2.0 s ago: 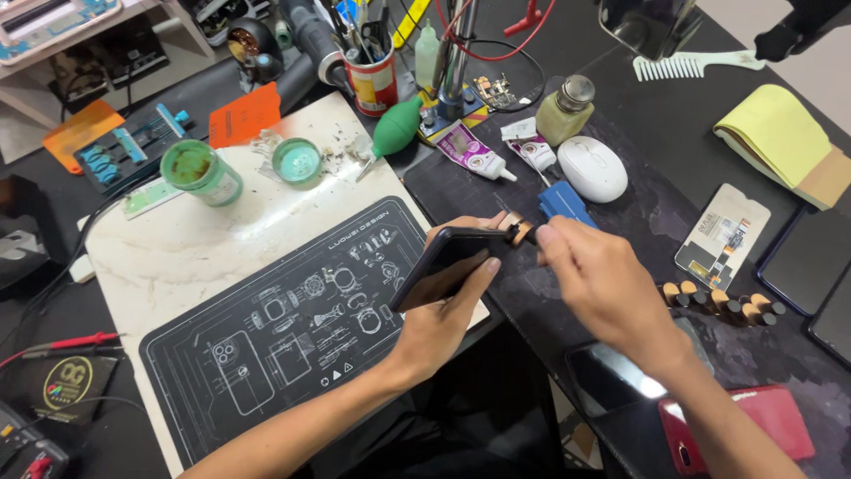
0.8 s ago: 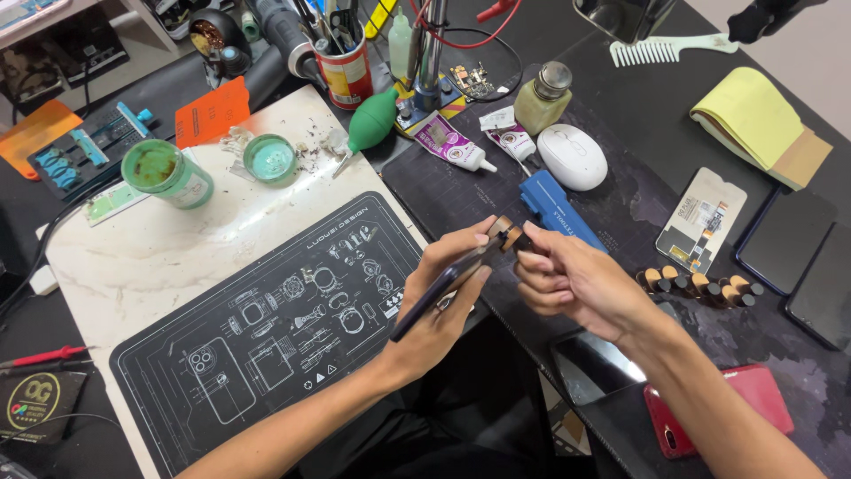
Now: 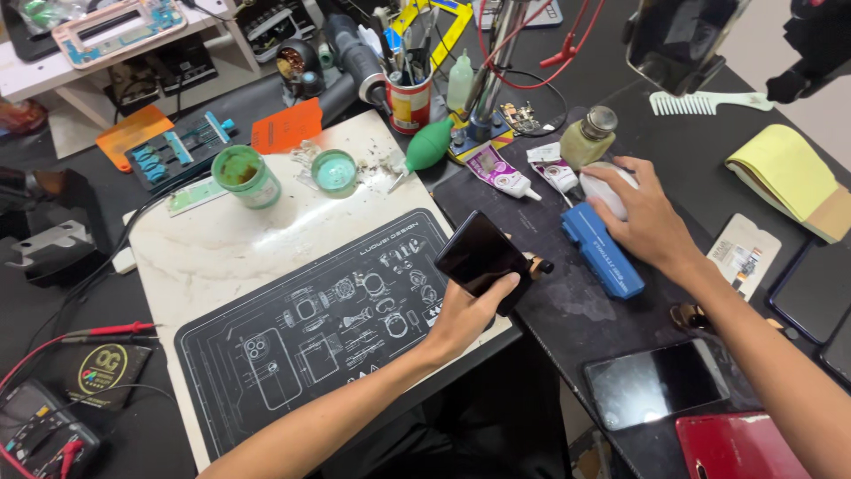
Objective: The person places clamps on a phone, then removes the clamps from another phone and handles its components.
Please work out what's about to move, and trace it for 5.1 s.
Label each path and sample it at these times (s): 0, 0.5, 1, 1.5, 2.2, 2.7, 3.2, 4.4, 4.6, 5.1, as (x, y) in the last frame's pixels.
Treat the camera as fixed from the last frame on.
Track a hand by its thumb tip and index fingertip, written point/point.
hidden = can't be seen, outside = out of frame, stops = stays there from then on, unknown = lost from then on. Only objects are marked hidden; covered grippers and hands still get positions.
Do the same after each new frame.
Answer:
right hand: (592, 203)/(589, 169) (592, 206)/(600, 177) (593, 210)/(600, 180) (592, 212)/(601, 179) (596, 209)/(607, 181) (596, 208)/(608, 177) (596, 210)/(605, 180) (595, 209)/(608, 177) stops

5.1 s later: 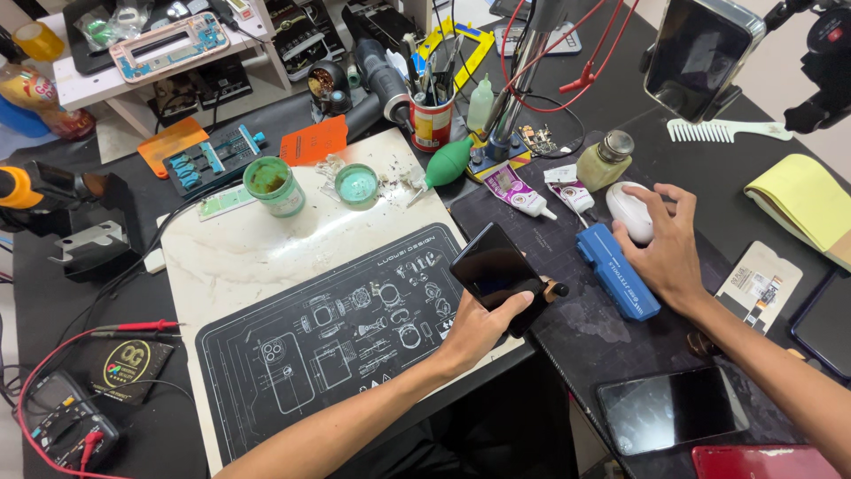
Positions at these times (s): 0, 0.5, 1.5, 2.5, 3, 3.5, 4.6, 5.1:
dark blue smartphone: (497, 275) (497, 273) (499, 276) (497, 276) (499, 277) (501, 278) (502, 277) (523, 289)
copper and black screw clamp: (555, 289) (554, 287) (556, 288) (554, 289) (556, 291) (557, 292) (556, 292) (578, 322)
left hand: (530, 297)/(528, 286) (529, 296)/(524, 284) (530, 297)/(526, 287) (529, 296)/(526, 286) (530, 298)/(526, 290) (532, 298)/(527, 290) (532, 298)/(529, 285) (549, 302)/(550, 293)

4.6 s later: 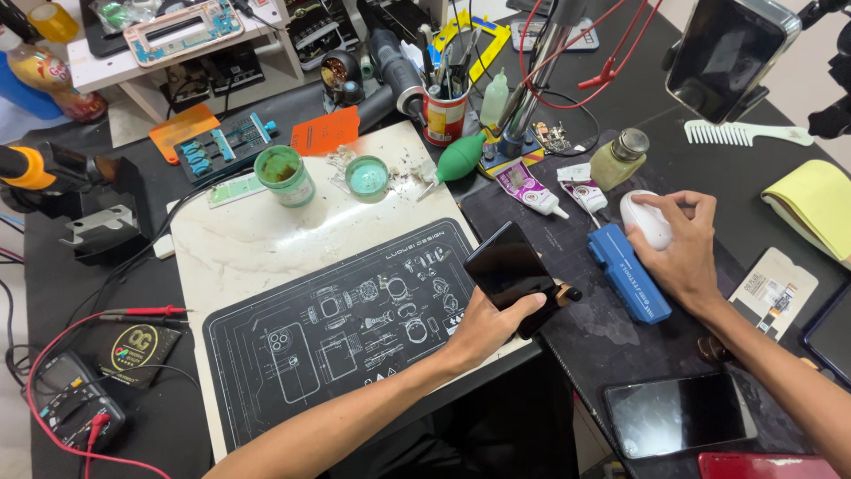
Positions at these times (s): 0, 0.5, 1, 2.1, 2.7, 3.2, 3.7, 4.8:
dark blue smartphone: (512, 275) (533, 288) (626, 313) (630, 334) (645, 330) (659, 327) (673, 363) (637, 354)
copper and black screw clamp: (566, 293) (588, 324) (662, 383) (663, 408) (664, 391) hidden hidden (658, 433)
copper and black screw clamp: hidden hidden hidden (692, 349) (683, 353) (680, 350) (689, 366) (681, 381)
white computer mouse: (646, 218) (650, 215) (678, 212) stops
left hand: (542, 299)/(539, 285) (559, 303)/(560, 293) (656, 312)/(656, 318) (660, 326)/(659, 328) (669, 335)/(665, 333) (684, 343)/(682, 330) (689, 364)/(697, 334) (673, 319)/(694, 306)
right hand: (630, 231)/(637, 200) (630, 228)/(642, 193) (767, 290)/(764, 280) (693, 370)/(702, 339) (682, 367)/(708, 363) (682, 372)/(694, 371) (690, 385)/(685, 396) (734, 347)/(757, 338)

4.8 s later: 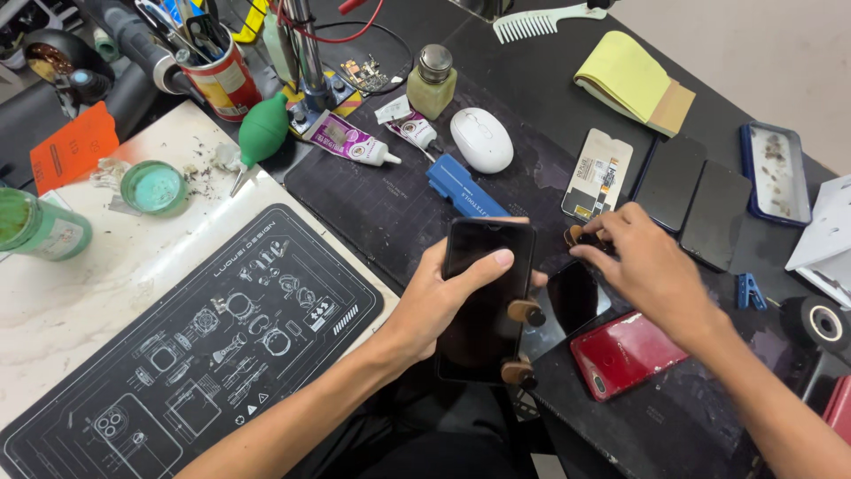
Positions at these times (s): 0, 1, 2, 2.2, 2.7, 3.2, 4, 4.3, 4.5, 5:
dark blue smartphone: (484, 301) (496, 304) (534, 314) (533, 318) (527, 303) (533, 318) (496, 277) (527, 270) (545, 222) (506, 207)
copper and black screw clamp: (519, 373) (520, 369) hidden hidden hidden hidden (499, 354) (595, 260) (572, 148) (496, 140)
copper and black screw clamp: (527, 313) (533, 317) hidden hidden hidden hidden (518, 310) (529, 237) (509, 183) (473, 182)
copper and black screw clamp: (577, 237) (543, 264) (558, 278) (557, 278) (547, 266) (553, 280) (536, 266) (483, 210) (457, 211) (450, 226)
copper and black screw clamp: hidden (603, 238) (603, 238) (603, 238) (603, 238) (603, 238) (603, 238) (614, 235) (616, 237) (560, 267)
left hand: (502, 256)/(523, 233) (518, 269)/(532, 272) (531, 324)/(531, 249) (537, 317)/(529, 247) (526, 310)/(525, 242) (533, 320)/(530, 254) (516, 279)/(511, 252) (485, 237)/(493, 235) (496, 248)/(500, 233) (487, 249)/(482, 230)
right hand: (574, 249)/(590, 233) (554, 287)/(555, 250) (561, 300)/(568, 291) (559, 307)/(562, 293) (561, 299)/(575, 291) (577, 287)/(565, 316) (611, 240)/(630, 237) (614, 250)/(628, 234) (617, 246)/(626, 229) (573, 292)/(572, 255)

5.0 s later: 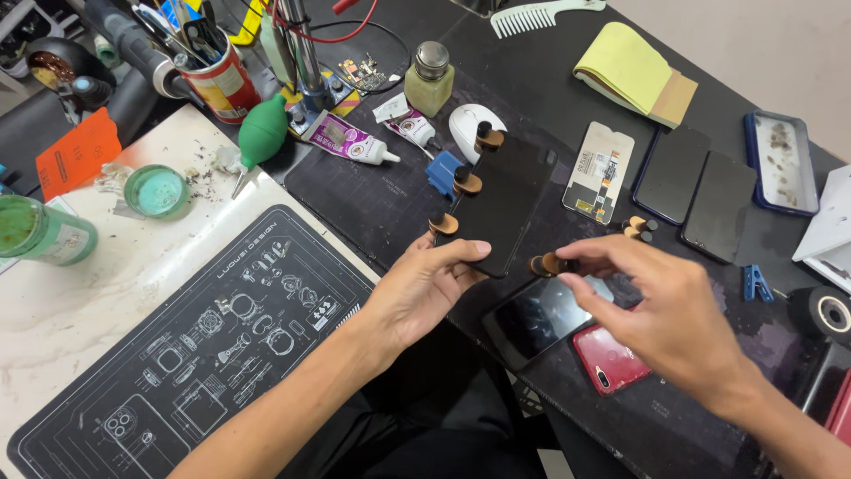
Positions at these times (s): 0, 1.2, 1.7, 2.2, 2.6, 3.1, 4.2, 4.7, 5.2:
dark blue smartphone: (500, 204) (511, 204) (536, 213) (531, 211) (526, 218) (544, 220) (500, 295) (500, 297) (503, 301)
copper and black screw clamp: (488, 137) (486, 140) (528, 151) (527, 145) (523, 157) (529, 160) (458, 238) (463, 242) (468, 250)
copper and black screw clamp: (467, 180) (473, 214) (494, 229) (494, 224) (494, 231) (505, 231) (467, 303) (468, 307) (473, 315)
copper and black screw clamp: (443, 225) (460, 273) (474, 288) (472, 282) (476, 291) (485, 286) (468, 356) (466, 359) (466, 365)
copper and black screw clamp: (549, 265) (535, 277) (538, 283) (536, 279) (535, 285) (560, 302) (551, 349) (541, 350) (536, 357)
copper and black screw clamp: hidden (632, 237) (632, 237) (632, 237) (632, 237) (632, 237) (638, 235) (563, 240) (556, 244)
left hand: (481, 247)/(477, 228) (508, 275)/(497, 244) (521, 286)/(511, 248) (516, 281)/(506, 245) (516, 289)/(506, 247) (536, 295)/(521, 262) (505, 246)/(523, 248) (509, 266)/(531, 250) (516, 273)/(537, 254)
right hand: (568, 288)/(567, 251) (544, 296)/(559, 278) (550, 291)/(561, 301) (539, 294)/(562, 284) (549, 281)/(570, 313) (559, 261)/(538, 239) (649, 246)/(662, 228) (586, 256)/(582, 228) (567, 260)/(572, 237)

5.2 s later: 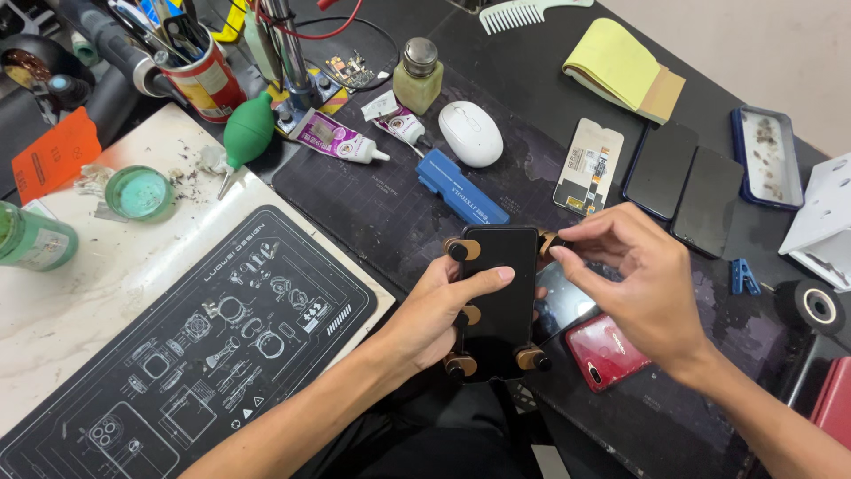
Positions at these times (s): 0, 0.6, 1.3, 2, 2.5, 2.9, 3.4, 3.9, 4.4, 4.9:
dark blue smartphone: (497, 301) (501, 296) (506, 294) (518, 277) (519, 279) (519, 280) (481, 296) (478, 288) stops
copper and black screw clamp: (461, 250) (470, 263) (478, 273) (485, 307) (488, 316) (488, 320) (437, 240) (433, 233) (437, 236) (442, 240)
copper and black screw clamp: (467, 315) hidden hidden hidden hidden hidden (454, 308) (447, 299) (453, 301) (457, 304)
copper and black screw clamp: (532, 359) (523, 348) (523, 347) (523, 338) (527, 342) (529, 344) (532, 347) (527, 340) stops
copper and black screw clamp: (549, 243) (548, 248) (549, 256) (552, 259) (547, 260) (544, 261) (512, 228) (509, 221) (515, 220) (516, 224)
copper and black screw clamp: (636, 223) (636, 223) (636, 223) (636, 223) (636, 223) (636, 223) (636, 223) (572, 241) (528, 281) (524, 283)
left hand: (509, 272)/(530, 253) (516, 283)/(527, 236) (524, 286)/(532, 248) (531, 305)/(533, 242) (526, 307)/(527, 244) (527, 309)/(529, 243) (486, 260)/(502, 246) (486, 253)/(493, 247) (489, 255)/(502, 250) (491, 260)/(504, 251)
right hand: (561, 259)/(565, 236) (561, 261)/(562, 244) (555, 271)/(558, 251) (568, 277)/(586, 274) (569, 252)/(589, 294) (562, 271)/(584, 284) (627, 243)/(656, 207) (589, 249)/(579, 225) (542, 301)/(534, 272) (537, 306)/(535, 275)

